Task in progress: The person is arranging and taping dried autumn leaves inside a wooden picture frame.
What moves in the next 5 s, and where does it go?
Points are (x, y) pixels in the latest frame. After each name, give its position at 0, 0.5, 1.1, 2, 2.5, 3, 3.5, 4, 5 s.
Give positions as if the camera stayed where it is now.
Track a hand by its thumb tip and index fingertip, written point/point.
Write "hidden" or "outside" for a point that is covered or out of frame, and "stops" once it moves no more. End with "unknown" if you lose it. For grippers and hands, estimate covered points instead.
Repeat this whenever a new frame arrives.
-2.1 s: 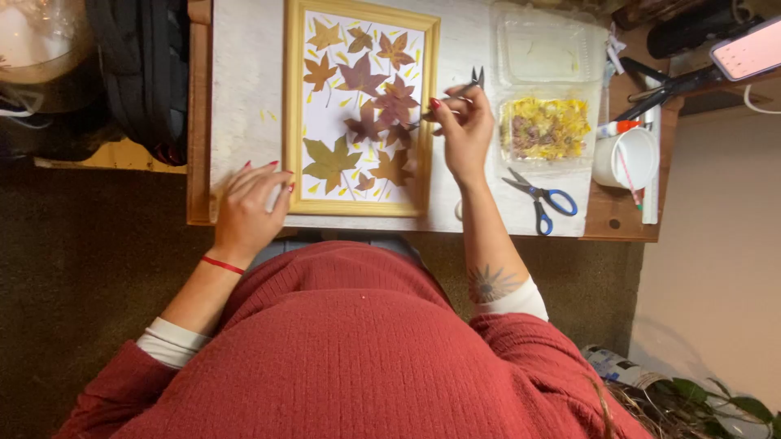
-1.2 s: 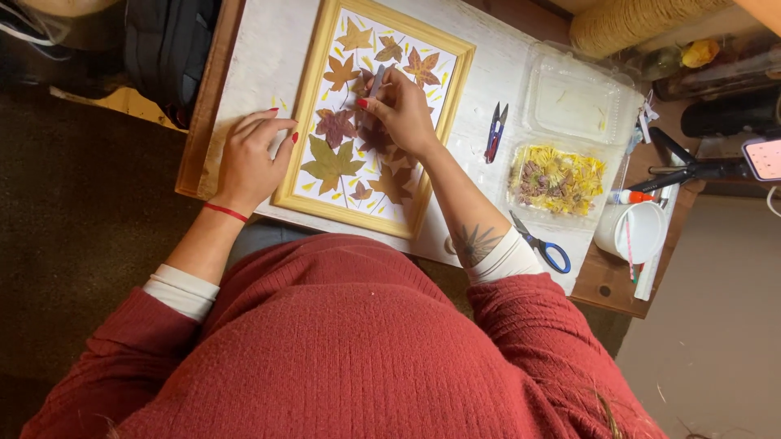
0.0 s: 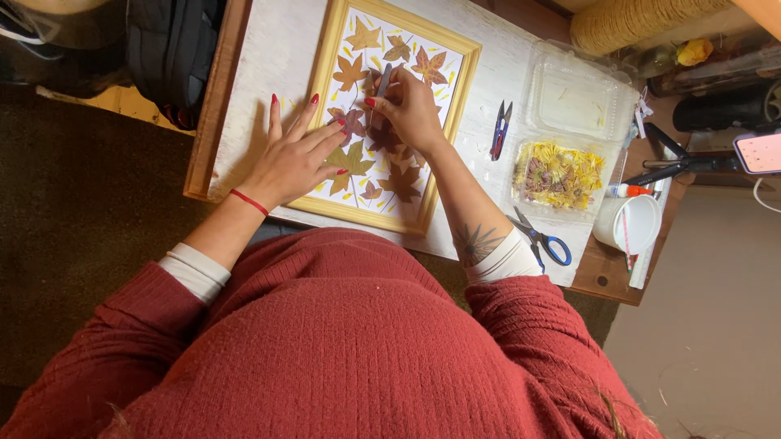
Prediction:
metal tweezers: (381, 89) (385, 88) (494, 120) (481, 112) (534, 219) (487, 252) (491, 156) (404, 101) (399, 96)
roll of white tape: (458, 233) (458, 233) (458, 233) (458, 233) (458, 233) (489, 241) (476, 238) stops
left hand: (341, 172)/(340, 136) (345, 174)/(343, 136) (310, 150)/(288, 99) (320, 158)/(301, 110) (363, 183)/(367, 163) (422, 231)/(426, 223) (356, 196)/(357, 172) (356, 198)/(351, 161) (357, 203)/(352, 164)
right hand: (373, 100)/(380, 87) (378, 100)/(386, 83) (493, 118)/(500, 114) (478, 112)/(487, 105) (528, 225)/(524, 220) (477, 251)/(489, 245) (498, 155)/(473, 157) (403, 109)/(412, 88) (393, 106)/(407, 90)

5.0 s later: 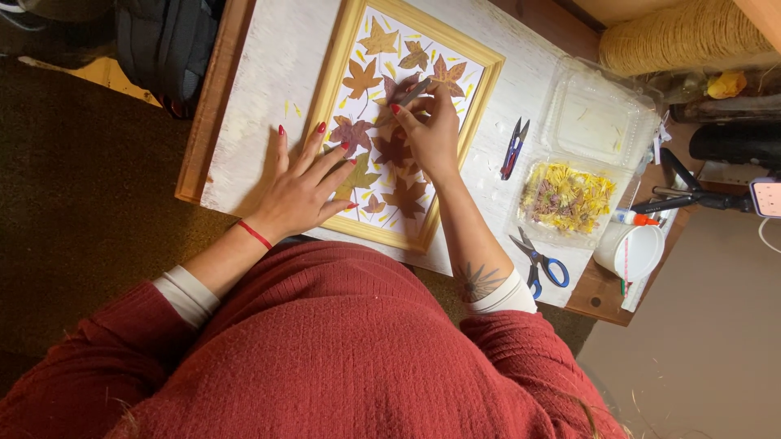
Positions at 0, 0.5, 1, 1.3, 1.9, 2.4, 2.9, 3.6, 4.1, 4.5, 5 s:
metal tweezers: (405, 99) (406, 94) (394, 89) (311, 100) (323, 104) (538, 243) (471, 262) hidden hidden (440, 181) (441, 170)
dark red dried leaf: (351, 134) (354, 132) (341, 136) (267, 151) stops
roll of white tape: (471, 249) (471, 249) (471, 249) (471, 249) (471, 249) (471, 249) (463, 241) (380, 218) (381, 213) (405, 167) (398, 176)
left hand: (352, 206)/(351, 164) (352, 208)/(351, 168) (307, 216)/(295, 177) (271, 213)/(257, 177) (278, 208)/(269, 181) (338, 187)/(340, 169) (378, 224)/(381, 220) (380, 241)/(380, 218) (376, 231)/(375, 219) (398, 191)/(408, 178) (386, 193)/(397, 188)
right hand: (398, 108)/(414, 93) (399, 105)/(413, 90) (389, 100)/(401, 82) (307, 107)/(317, 85) (317, 114)/(329, 100) (535, 241)/(531, 243) (461, 254)/(471, 246) (384, 241)/(386, 228) (389, 232)/(403, 209) (412, 185)/(420, 160) (423, 172)/(413, 164)

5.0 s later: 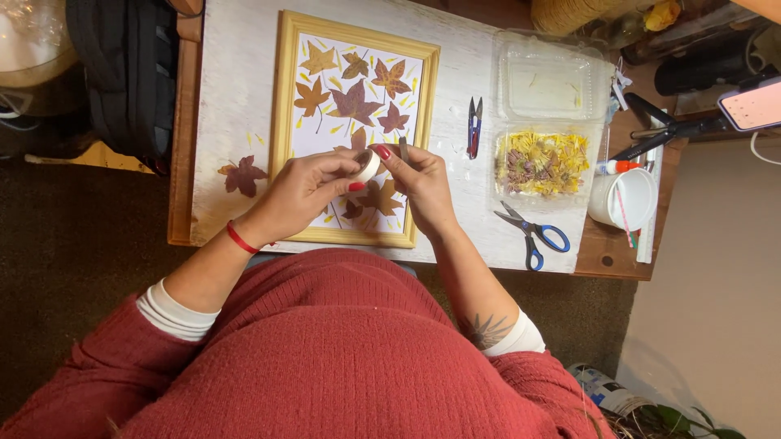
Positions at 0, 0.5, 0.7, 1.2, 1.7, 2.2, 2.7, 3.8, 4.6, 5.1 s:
metal tweezers: (403, 150) (398, 176) (408, 170) (402, 176) (395, 181) (392, 181) stops
roll of white tape: (365, 166) (364, 161) (370, 159) (375, 168) (361, 166) (351, 173) (345, 177) (350, 174) (366, 165) (361, 175)
left hand: (352, 182)/(362, 175) (348, 180)/(359, 164) (352, 174)/(350, 160) (361, 186)/(365, 171) (360, 181)/(351, 170) (356, 189)/(348, 174) (344, 192)/(339, 177) (342, 185)/(340, 176) (365, 172)/(370, 147) (355, 194)/(362, 158)
right hand: (385, 156)/(376, 151) (374, 183)/(377, 165) (386, 171)/(383, 160) (391, 174)/(383, 156) (383, 180)/(378, 154) (382, 183)/(370, 161) (375, 184)/(361, 164) (376, 180)/(365, 155) (362, 181)/(376, 177) (359, 195)/(366, 181)

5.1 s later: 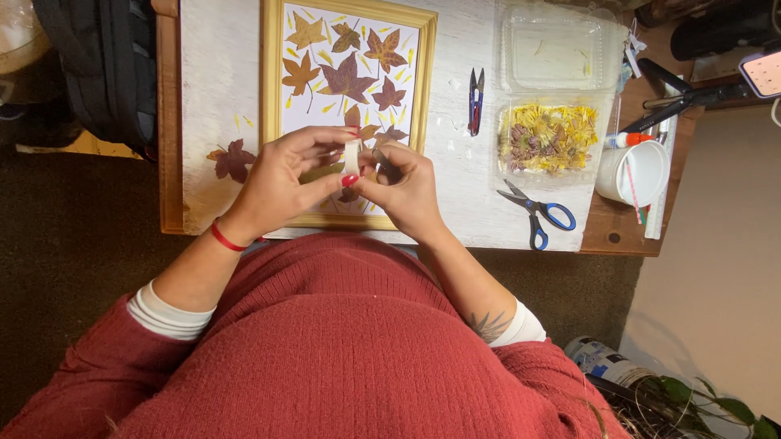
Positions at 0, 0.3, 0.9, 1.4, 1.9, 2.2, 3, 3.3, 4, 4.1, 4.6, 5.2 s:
metal tweezers: (382, 162) (372, 186) (462, 189) (469, 192) stops
roll of white tape: (351, 159) (339, 176) (306, 147) (321, 145) (339, 144) (339, 143) (338, 164) (341, 171) (345, 168) stops
blue-handled scissors: (536, 209) (536, 209) (536, 209) (536, 209) (537, 209) (536, 220) (417, 183) (408, 180) (407, 174) (406, 173) (405, 169) (403, 166)
left hand: (345, 179)/(351, 140) (336, 191)/(343, 160) (309, 165)/(307, 135) (317, 160)/(323, 134) (343, 164)/(343, 133) (343, 164)/(343, 130) (337, 181)/(345, 154) (342, 184)/(348, 159) (344, 177)/(345, 155) (343, 179)/(346, 155) (343, 178)/(348, 152) (345, 175)/(346, 146)
right hand: (351, 179)/(358, 164) (353, 208)/(350, 193) (469, 195)/(466, 174) (536, 221)/(540, 211) (538, 243)/(553, 220) (538, 255)/(558, 227) (433, 215)/(433, 172) (436, 204)/(428, 163) (433, 197)/(424, 155) (431, 197)/(424, 155) (428, 195)/(423, 152) (428, 191)/(422, 151)

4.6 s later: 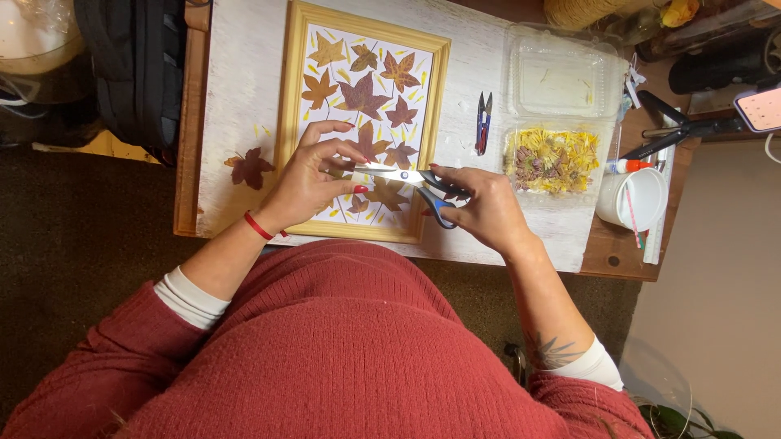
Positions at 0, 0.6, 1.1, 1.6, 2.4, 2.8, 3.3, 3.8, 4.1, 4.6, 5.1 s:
roll of white tape: (360, 177) (359, 173) (358, 173) (383, 177) (421, 204) (437, 216) stops
blue-handled scissors: (417, 180) (416, 177) (416, 178) (461, 205) (530, 237) (535, 232) (521, 244) stops
left hand: (356, 188)/(363, 163) (358, 185)/(361, 157) (357, 184)/(360, 160) (386, 193)/(392, 154) (463, 223)/(496, 201) (459, 164)/(470, 152) (402, 155)/(416, 129) (377, 145)/(388, 122) (372, 141)/(384, 119) stops
right hand: (437, 207)/(434, 166) (437, 203)/(432, 165) (440, 201)/(434, 169) (471, 237)/(478, 194) (542, 261)/(549, 230) (534, 233)/(546, 221) (431, 157)/(483, 107) (397, 142)/(432, 86) (399, 138)/(417, 90) (405, 138)/(421, 83) (397, 136)/(397, 95)

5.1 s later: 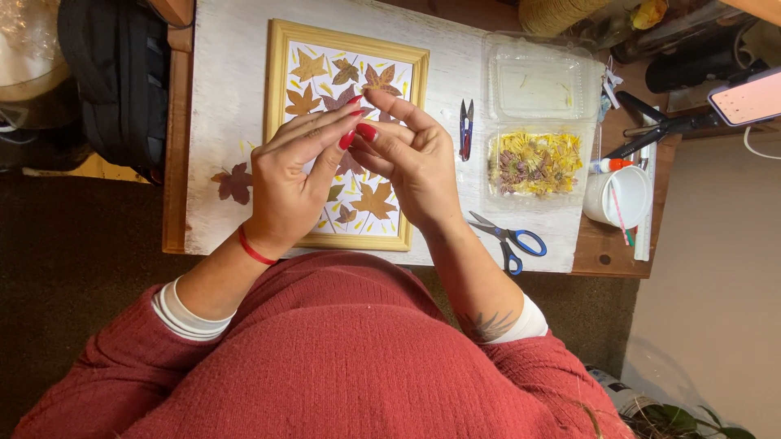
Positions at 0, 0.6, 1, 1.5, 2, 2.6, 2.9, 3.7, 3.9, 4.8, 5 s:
small piece of tape: (364, 111) (362, 108) (360, 106) (358, 105) (356, 103) (352, 98) (355, 108) (351, 115) (352, 113) (351, 102) (348, 105)
left hand: (345, 138)/(355, 112) (341, 138)/(354, 110) (341, 135)/(354, 111) (341, 137)/(354, 113) (340, 136)/(352, 109) (334, 128)/(348, 101) (337, 133)/(350, 107) (332, 133)/(349, 114) (331, 132)/(348, 113) (332, 127)/(344, 105) (326, 126)/(343, 104)
right hand: (375, 133)/(374, 95) (372, 132)/(370, 96) (371, 132)/(368, 97) (370, 132)/(366, 99) (369, 129)/(365, 98) (366, 130)/(403, 72) (363, 129)/(399, 64) (361, 129)/(376, 82) (362, 129)/(377, 79) (368, 119)/(367, 91) (366, 121)/(364, 89)

